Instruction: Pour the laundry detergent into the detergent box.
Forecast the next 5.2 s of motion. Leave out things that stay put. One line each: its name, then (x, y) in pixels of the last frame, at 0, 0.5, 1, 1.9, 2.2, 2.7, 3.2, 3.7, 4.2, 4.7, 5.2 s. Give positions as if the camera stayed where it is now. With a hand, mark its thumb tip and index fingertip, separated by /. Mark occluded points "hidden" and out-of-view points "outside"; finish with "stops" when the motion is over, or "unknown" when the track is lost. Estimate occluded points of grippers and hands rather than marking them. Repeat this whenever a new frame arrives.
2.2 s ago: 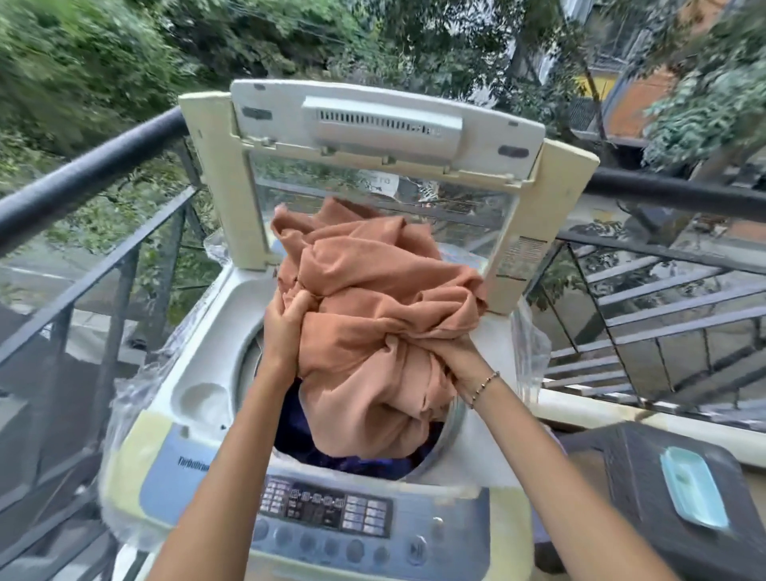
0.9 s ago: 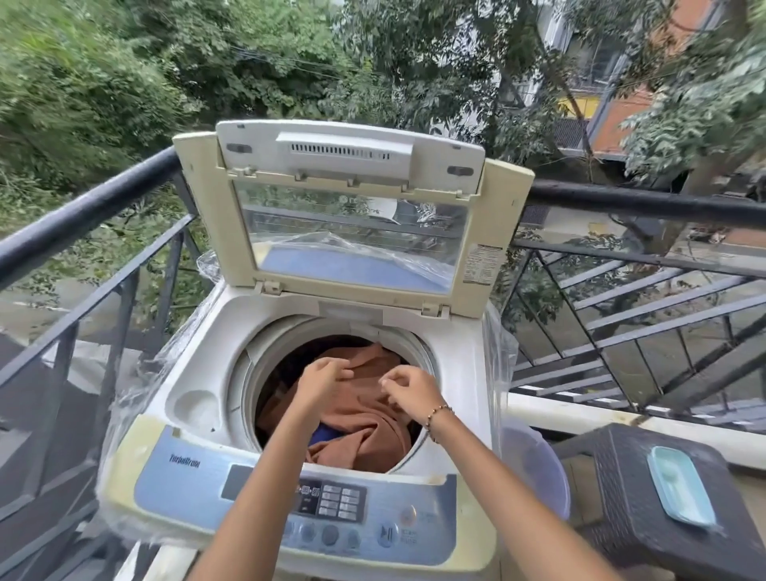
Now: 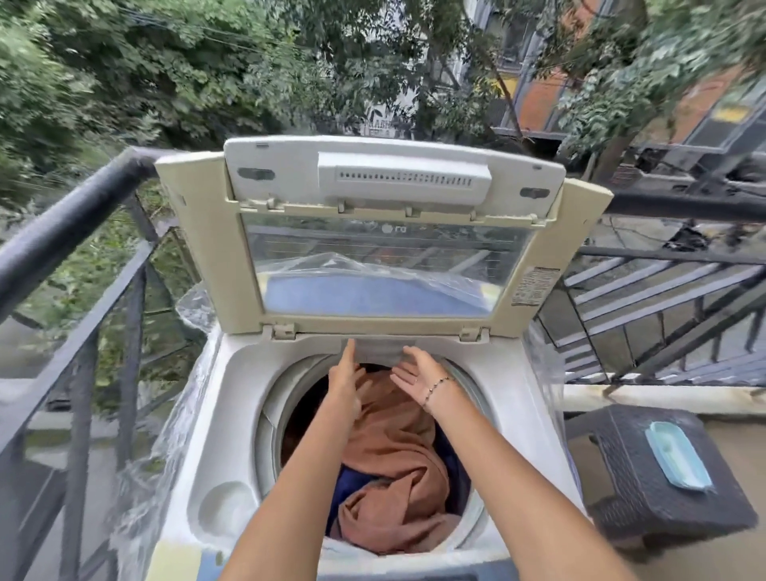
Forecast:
light blue detergent tub: (679, 455) (679, 455) (679, 455) (679, 455) (679, 455) (679, 455) (679, 455) (675, 454) (668, 444) (625, 367) (449, 385)
left hand: (356, 339)/(351, 356) (354, 340)/(348, 355) (347, 339)/(344, 354) (338, 363)/(344, 375) (344, 396)/(361, 407) (528, 367)/(532, 366) (670, 426)/(685, 430) (651, 443)/(656, 448) (633, 441)/(634, 448) (625, 365)/(624, 364) (418, 354)/(463, 360)
right hand: (399, 349)/(399, 354) (405, 338)/(403, 351) (404, 340)/(405, 352) (414, 368)/(408, 378) (443, 381)/(434, 388) (573, 369)/(566, 371) (706, 448)/(701, 448) (696, 478)/(698, 485) (693, 480)/(686, 478) (677, 406)/(684, 408) (504, 394)/(503, 392)

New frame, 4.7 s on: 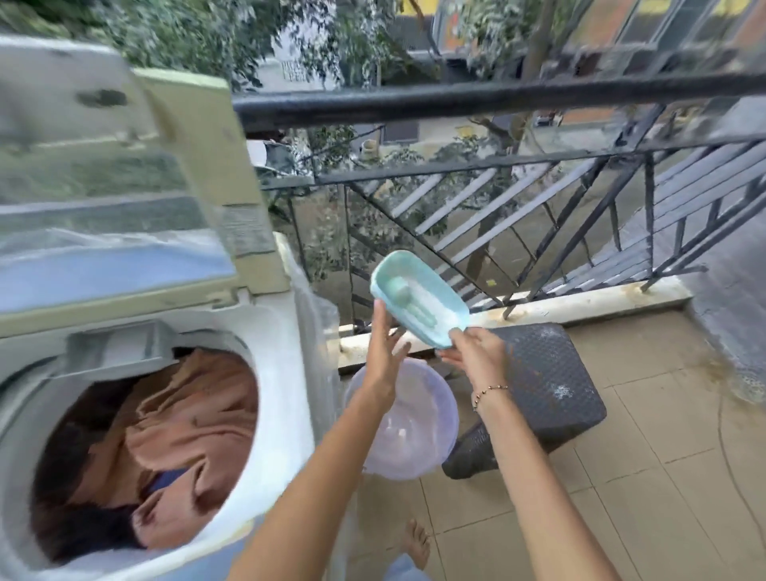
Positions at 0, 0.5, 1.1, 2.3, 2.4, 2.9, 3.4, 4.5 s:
light blue detergent tub: (420, 300) (185, 364) (97, 400) (64, 400) (65, 397) (53, 405) (55, 403) (28, 405)
small green scoop: (408, 301) (408, 301) (148, 385) (94, 399) (100, 390) (108, 381) (103, 402) (97, 430)
left hand: (382, 302)/(399, 299) (55, 346)/(162, 337) outside/(77, 389) outside/(34, 378) outside/(42, 372) outside/(42, 376) outside/(38, 377) outside
right hand: (451, 334)/(451, 336) (164, 374)/(168, 372) (34, 462)/(61, 450) outside/(3, 435) outside/(9, 430) (48, 413)/(14, 416) (29, 417)/(16, 429) (21, 441)/(33, 442)

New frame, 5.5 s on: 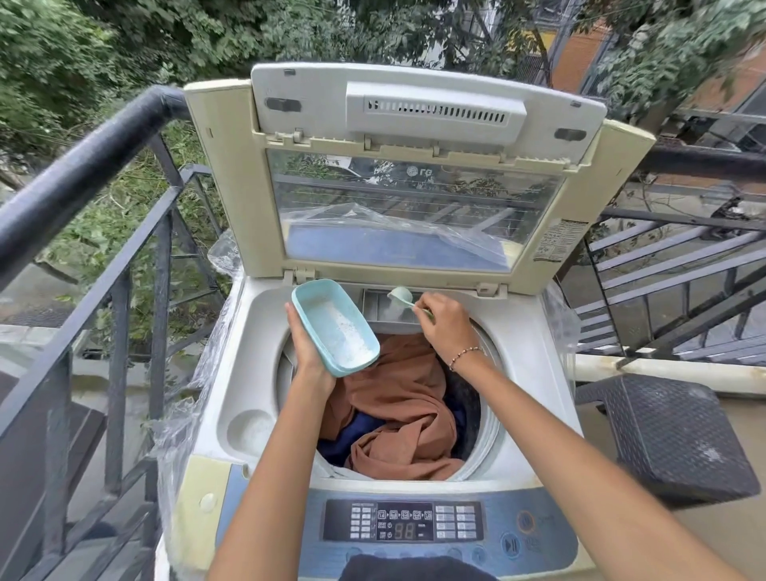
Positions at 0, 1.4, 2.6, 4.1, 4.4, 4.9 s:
light blue detergent tub: (335, 327) (344, 330) (327, 324) (330, 335) (333, 336) (344, 340)
small green scoop: (403, 298) (350, 317) (342, 362) (400, 300) (405, 297) (395, 296)
left hand: (291, 301)/(334, 299) (319, 290)/(359, 306) (290, 285)/(343, 305) (286, 309)/(323, 310) (290, 309)/(326, 312) (304, 313)/(341, 315)
right hand: (415, 307)/(420, 312) (380, 323)/(380, 327) (360, 347)/(361, 346) (419, 306)/(424, 307) (417, 310)/(419, 315) (416, 308)/(417, 315)

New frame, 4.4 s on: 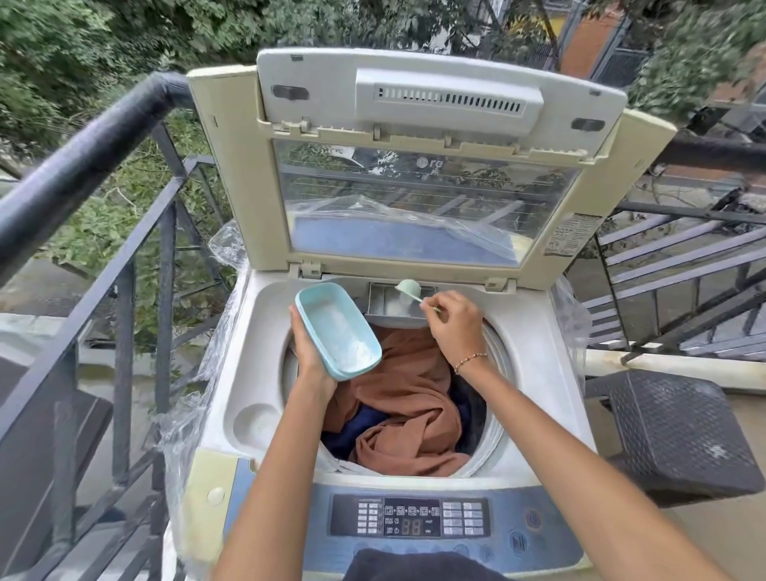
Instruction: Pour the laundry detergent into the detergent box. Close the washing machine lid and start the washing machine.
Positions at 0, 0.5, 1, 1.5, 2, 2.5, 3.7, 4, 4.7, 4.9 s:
light blue detergent tub: (339, 331) (350, 334) (382, 346) (456, 365) (619, 348) (723, 379) (688, 416) stops
small green scoop: (412, 291) (402, 291) (376, 347) (679, 416) stops
left hand: (295, 303)/(332, 306) (310, 307)/(347, 309) (342, 317)/(398, 328) (433, 320)/(447, 341) (602, 315)/(592, 326) (708, 364)/(704, 371) (693, 431)/(687, 416) (671, 401)/(671, 395) (579, 318)/(581, 309) (493, 308)/(496, 302)
right hand: (424, 304)/(426, 309) (423, 303)/(424, 310) (395, 340)/(400, 338) (490, 364)/(489, 354) (656, 352)/(652, 346) (752, 383)/(748, 382) (706, 425)/(704, 422) (704, 401)/(702, 407) (600, 305)/(606, 298) (533, 295)/(537, 290)

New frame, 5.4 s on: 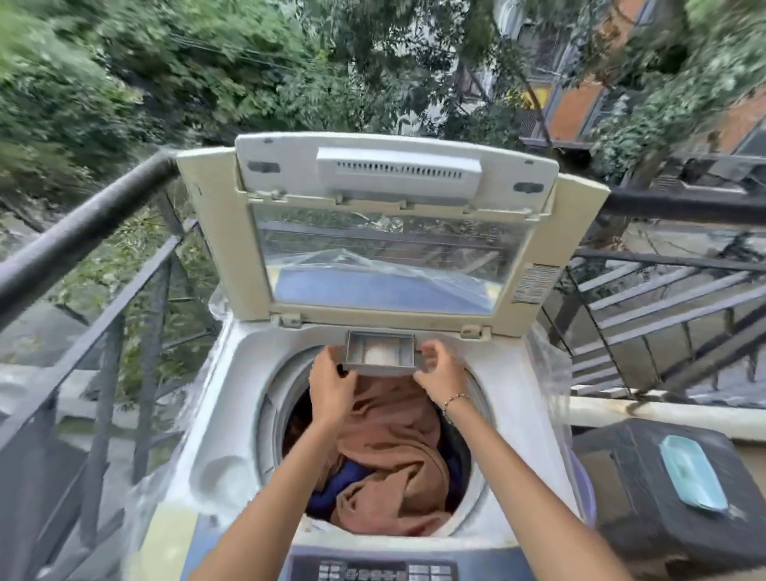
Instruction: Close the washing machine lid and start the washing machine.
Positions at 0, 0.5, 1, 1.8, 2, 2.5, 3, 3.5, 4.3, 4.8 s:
washing machine lid: (389, 237) (389, 237) (389, 237) (389, 237) (389, 237) (389, 237) (389, 237) (389, 237) (384, 245) (383, 267)
left hand: (353, 370)/(339, 350) (347, 355)/(344, 355) (347, 335)/(343, 341) (346, 332)/(349, 349) (346, 330)/(357, 354) (370, 390)/(371, 382) (381, 420)/(382, 415) (345, 285)/(370, 257) (344, 158)/(348, 126) (342, 173)/(338, 157)
right hand: (414, 373)/(420, 352) (410, 360)/(417, 356) (410, 340)/(412, 356) (409, 337)/(415, 355) (407, 337)/(412, 356) (397, 393)/(395, 374) (430, 431)/(427, 407) (498, 298)/(496, 256) (440, 173)/(452, 142) (443, 228)/(458, 181)

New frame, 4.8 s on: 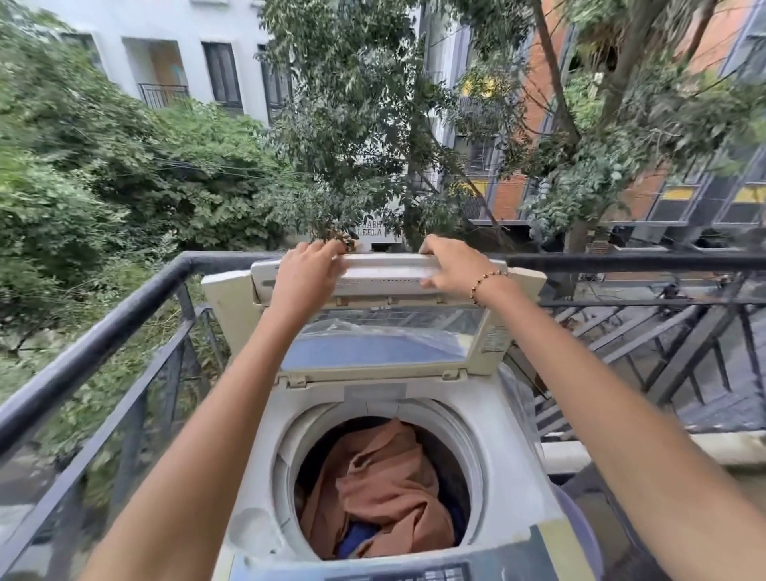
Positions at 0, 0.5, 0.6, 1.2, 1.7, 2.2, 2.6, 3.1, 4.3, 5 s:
washing machine lid: (376, 321) (382, 378) (382, 401) (381, 452) (382, 454) stops
left hand: (346, 256)/(340, 246) (376, 390)/(364, 366) (375, 441)/(361, 415) (362, 538)/(362, 532) (360, 538)/(367, 533) (354, 543)/(366, 535) (363, 554)/(365, 543) stops
right hand: (416, 286)/(422, 255) (434, 411)/(423, 374) (438, 455)/(437, 420) (431, 545)/(433, 543) (443, 535)/(435, 548) (448, 537)/(433, 549) (503, 540)/(483, 528) outside/(522, 566) outside/(515, 577) outside

